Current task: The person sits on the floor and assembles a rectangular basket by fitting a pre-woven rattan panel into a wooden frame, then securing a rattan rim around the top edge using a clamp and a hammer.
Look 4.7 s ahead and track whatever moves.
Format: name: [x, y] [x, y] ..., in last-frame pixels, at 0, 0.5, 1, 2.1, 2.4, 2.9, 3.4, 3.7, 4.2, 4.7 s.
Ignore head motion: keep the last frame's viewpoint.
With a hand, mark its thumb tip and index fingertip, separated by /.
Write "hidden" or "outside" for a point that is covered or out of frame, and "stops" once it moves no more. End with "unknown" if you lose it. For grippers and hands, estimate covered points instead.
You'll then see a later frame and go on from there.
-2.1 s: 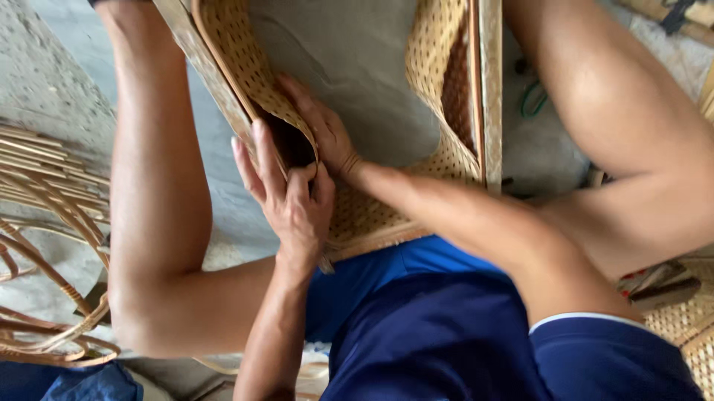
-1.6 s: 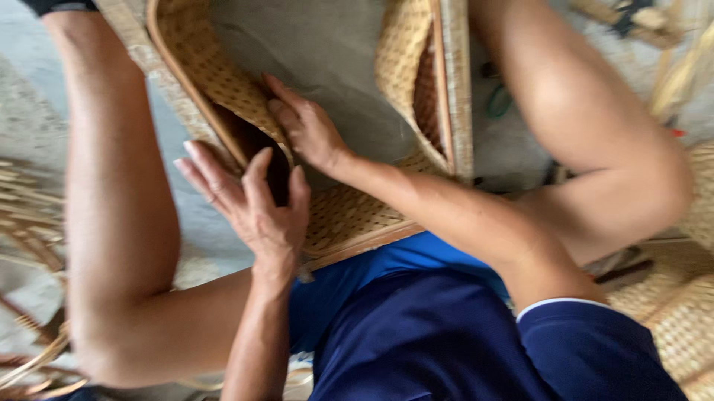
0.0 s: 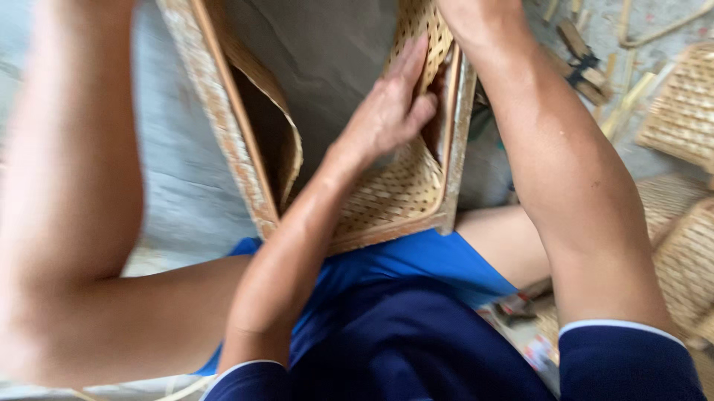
rectangular wooden frame: hidden [325, 110] [331, 137] [310, 131] [317, 128] [332, 129] [339, 127] [340, 152] [335, 130] [338, 117]
woven rattan panel: [374, 195] [319, 212] [323, 217] [316, 224] [323, 227] [328, 218] [356, 213] [363, 216] [380, 203] [343, 202]
left hand: [423, 99]/[416, 32] [246, 128]/[171, 86] [239, 130]/[175, 95] [227, 143]/[164, 105] [234, 142]/[175, 104] [241, 142]/[181, 96] [241, 141]/[200, 67] [270, 134]/[236, 69] [411, 59]/[410, 38] [435, 55]/[409, 25]

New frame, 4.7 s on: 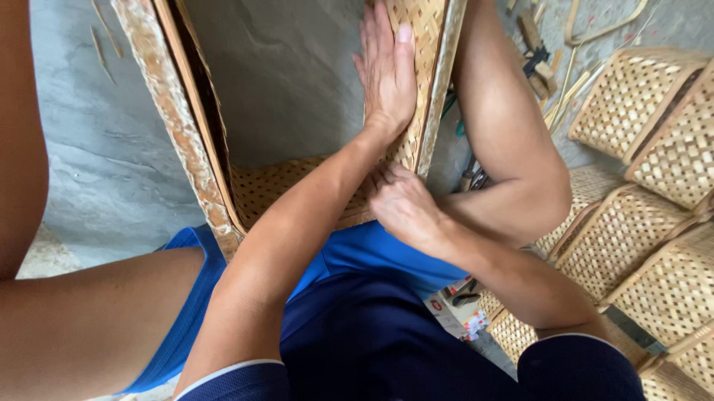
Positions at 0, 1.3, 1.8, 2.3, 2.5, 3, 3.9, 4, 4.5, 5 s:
rectangular wooden frame: [296, 89] [314, 73] [319, 72] [318, 77] [317, 79] [316, 75] [313, 79] [304, 73] [329, 78] [305, 69]
woven rattan panel: [301, 184] [368, 134] [368, 135] [367, 133] [372, 128] [376, 117] [386, 31] [386, 24] [399, 58] [372, 176]
left hand: [405, 29]/outside [430, 51]/outside [414, 63]/[396, 2] [423, 53]/[391, 1] [425, 51]/outside [426, 54]/outside [415, 71]/outside [396, 40]/outside [404, 27]/outside [387, 11]/outside
right hand: [380, 205]/[374, 182] outside outside unknown

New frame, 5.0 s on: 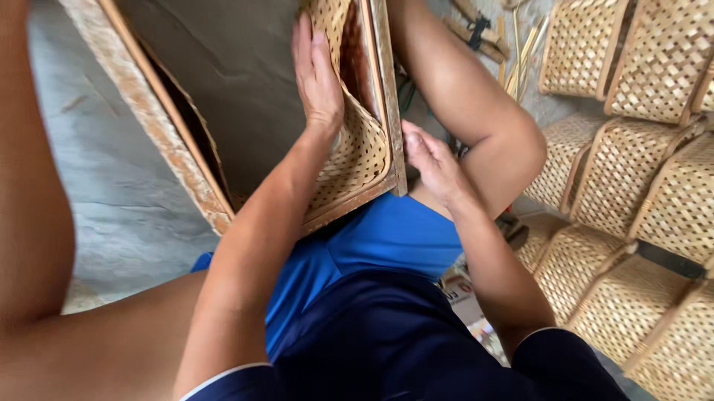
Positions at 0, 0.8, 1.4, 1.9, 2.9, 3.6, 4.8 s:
rectangular wooden frame: [268, 89] [270, 99] [272, 80] [276, 87] [262, 91] [224, 83] [351, 143]
woven rattan panel: [346, 162] [353, 173] [357, 156] [360, 151] [356, 166] [194, 157] [332, 217]
left hand: [316, 24]/outside [334, 35]/[308, 7] [343, 27]/[315, 3] [344, 24]/[316, 3] [341, 35]/[316, 21] [310, 78]/[290, 58] [389, 89]/[400, 68]
right hand: [406, 138]/[398, 120] [383, 143]/[402, 105] outside outside [354, 6]/outside outside [628, 66]/outside

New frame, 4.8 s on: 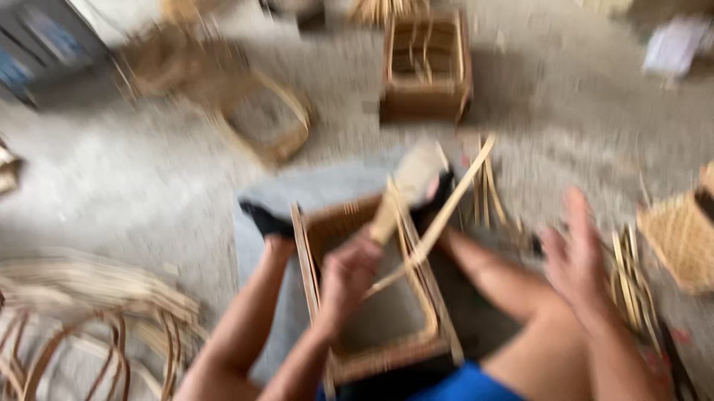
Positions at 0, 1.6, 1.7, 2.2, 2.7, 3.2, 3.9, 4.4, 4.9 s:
rectangular wooden frame: [374, 284] [374, 284] [374, 284] [374, 284] [374, 284] [374, 284] [374, 284] [374, 284] [360, 262]
woven rattan panel: [363, 239] [363, 239] [363, 239] [363, 239] [363, 239] [363, 239] [363, 239] [373, 301] [371, 327]
thin rattan hoop: [424, 212] [360, 273] [361, 278] [377, 312] [375, 323] [377, 335] [393, 345] [378, 311] [376, 306]
left hand: [368, 242]/[384, 240] [336, 222]/[334, 204] [339, 225]/[338, 210] unknown
right hand: [540, 221]/[562, 184] [396, 258]/[404, 246] [396, 257]/[404, 246] [397, 274]/[398, 282] [375, 288]/[378, 296] [326, 302]/[319, 298] [368, 391]/[367, 396] [357, 333]/[353, 335] [348, 310]/[334, 287]

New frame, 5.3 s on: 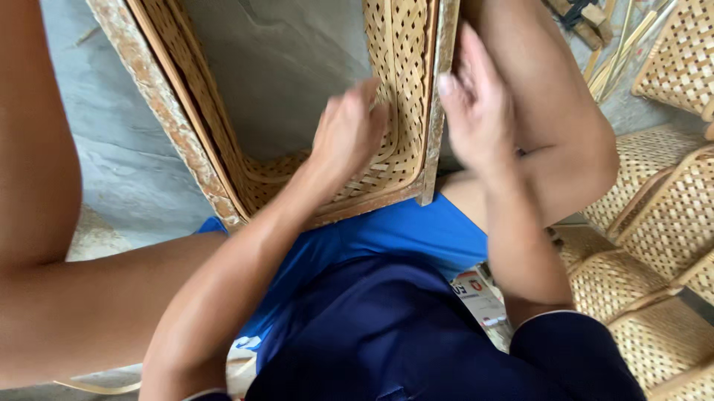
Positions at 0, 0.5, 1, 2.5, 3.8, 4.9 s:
rectangular wooden frame: [296, 95] [299, 100] [302, 86] [315, 80] [294, 108] [301, 103]
woven rattan panel: [357, 173] [340, 177] [346, 173] [329, 153] [327, 175] [321, 176]
thin rattan hoop: [296, 89] [300, 95] [296, 81] [297, 59] stops
left hand: [375, 99]/[373, 80] [388, 47]/[379, 46] [380, 41]/[369, 39] [120, 16]/outside [252, 244]/[255, 206] [370, 195]/[368, 165]
right hand: [462, 71]/[474, 44] [379, 161]/[388, 163] [377, 158]/[385, 162] [387, 103]/[440, 45] [284, 234]/[274, 202] [410, 186]/[394, 152]

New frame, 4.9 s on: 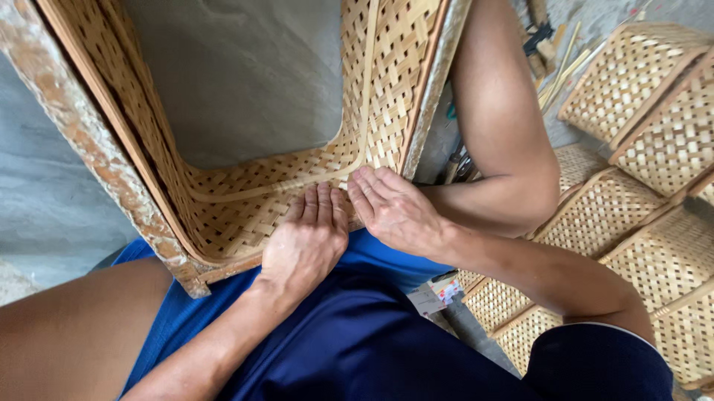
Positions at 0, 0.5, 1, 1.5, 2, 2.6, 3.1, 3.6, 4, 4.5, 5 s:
rectangular wooden frame: [257, 117] [280, 99] [298, 78] [313, 69] [309, 81] [317, 76] [315, 82] outside outside outside outside
woven rattan panel: [279, 200] [292, 183] [341, 148] [346, 147] [338, 157] [336, 152] [336, 157] [379, 45] outside outside outside
left hand: [331, 221]/[330, 190] [413, 95]/[385, 26] [440, 67]/[421, 8] [427, 72]/[414, 3] [410, 81]/[422, 5] [416, 78]/[437, 3] [425, 74]/[410, 9] [421, 108]/[420, 101] [410, 81]/[384, 22] [15, 345]/outside [91, 345]/[72, 341]
right hand: [371, 213]/[357, 178] [438, 169]/[433, 151] [452, 70]/[474, 47] [452, 34]/[478, 60] [459, 18]/[485, 53] [459, 3]/outside [450, 11]/outside outside outside outside outside

